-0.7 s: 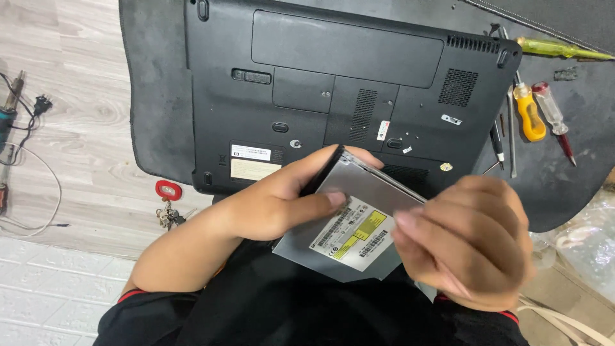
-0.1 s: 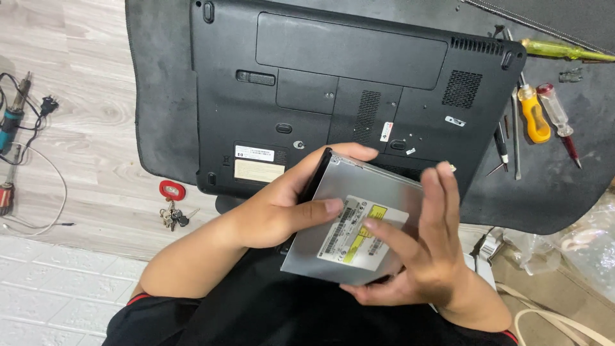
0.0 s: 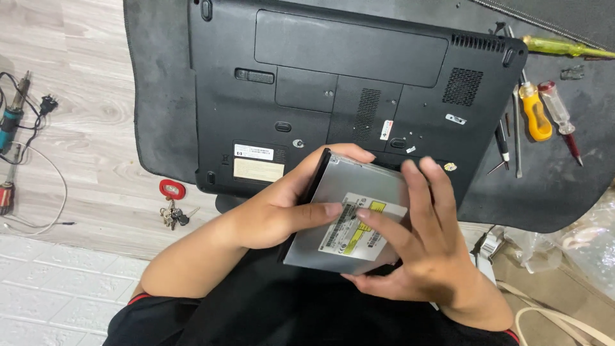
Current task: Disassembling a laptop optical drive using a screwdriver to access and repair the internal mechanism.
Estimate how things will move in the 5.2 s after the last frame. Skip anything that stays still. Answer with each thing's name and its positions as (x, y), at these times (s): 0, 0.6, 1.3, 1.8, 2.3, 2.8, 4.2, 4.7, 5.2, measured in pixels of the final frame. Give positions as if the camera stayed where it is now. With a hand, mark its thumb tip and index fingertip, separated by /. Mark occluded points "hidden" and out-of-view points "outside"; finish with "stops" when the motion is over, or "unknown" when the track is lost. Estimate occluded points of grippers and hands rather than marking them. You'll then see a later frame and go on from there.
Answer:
silver laptop optical drive with black bezel: (350, 215) (378, 217) (384, 230) (382, 241) (381, 242) (380, 248) (378, 244) (398, 249) (413, 242)
left hand: (341, 205)/(366, 159) (304, 312)/(342, 114) (338, 332)/(349, 129) outside/(351, 142) (328, 336)/(365, 206) outside/(364, 219) (323, 343)/(360, 239) outside/(344, 238) (345, 340)/(357, 318)
right hand: (343, 279)/(368, 210) (383, 308)/(395, 203) (403, 333)/(409, 203) outside/(403, 217) (398, 343)/(405, 220) (389, 344)/(405, 229) (384, 330)/(382, 237) (403, 319)/(417, 300) (415, 326)/(426, 294)

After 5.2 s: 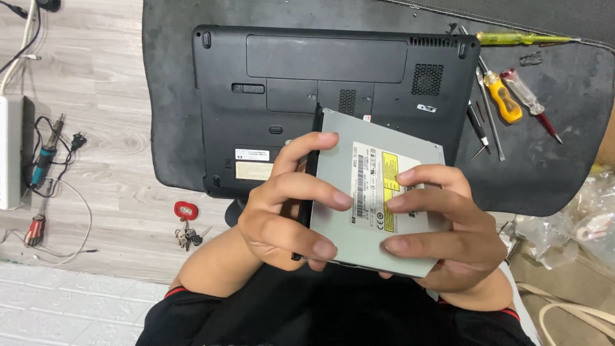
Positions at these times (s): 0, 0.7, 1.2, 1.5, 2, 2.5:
silver laptop optical drive with black bezel: (373, 192) (378, 198) (378, 196) (379, 200) (381, 204) (351, 214)
left hand: (312, 266)/(326, 253) (318, 270)/(334, 265) (311, 259)/(312, 257) (315, 263)/(316, 259) (298, 247)/(302, 133) (318, 220)/(327, 181)
right hand: (389, 275)/(395, 243) (383, 282)/(394, 248) (406, 282)/(383, 245) (415, 284)/(383, 251) (384, 265)/(364, 262) (399, 275)/(456, 200)

